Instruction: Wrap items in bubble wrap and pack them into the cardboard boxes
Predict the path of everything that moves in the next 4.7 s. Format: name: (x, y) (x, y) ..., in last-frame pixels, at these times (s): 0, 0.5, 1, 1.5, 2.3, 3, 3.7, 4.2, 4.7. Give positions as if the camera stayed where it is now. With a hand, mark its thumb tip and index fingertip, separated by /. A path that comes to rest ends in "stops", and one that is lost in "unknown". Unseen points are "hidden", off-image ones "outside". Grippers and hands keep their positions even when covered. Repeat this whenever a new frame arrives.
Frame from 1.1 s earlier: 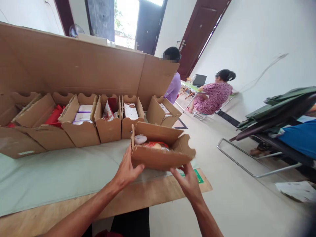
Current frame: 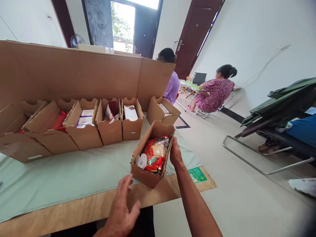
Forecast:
cardboard bin with red snack packet: (154, 155) (155, 146) (154, 139) (157, 133) (153, 119) (153, 120) (154, 119) (151, 115) (151, 115)
cardboard bin with printed white packages: (162, 112) (162, 112) (162, 112) (162, 112) (162, 112) (166, 111) (169, 115) (168, 111) (168, 111)
cardboard bin with white and brown box: (132, 119) (132, 119) (132, 119) (132, 119) (132, 119) (132, 119) (132, 119) (132, 119) (135, 132)
left hand: (135, 198)/(133, 174) (142, 168)/(142, 165) (145, 165)/(142, 153) (153, 165)/(145, 148) (150, 152)/(143, 137) (149, 147)/(144, 134) (151, 140)/(144, 127) (149, 171)/(153, 157) (126, 184)/(134, 177)
right hand: (175, 136)/(164, 134) (171, 130)/(165, 127) (168, 129)/(161, 125) (171, 125)/(162, 121) (172, 130)/(168, 130) (170, 117)/(166, 116) (173, 123)/(168, 122) (158, 122)/(154, 116) (147, 136)/(146, 139)

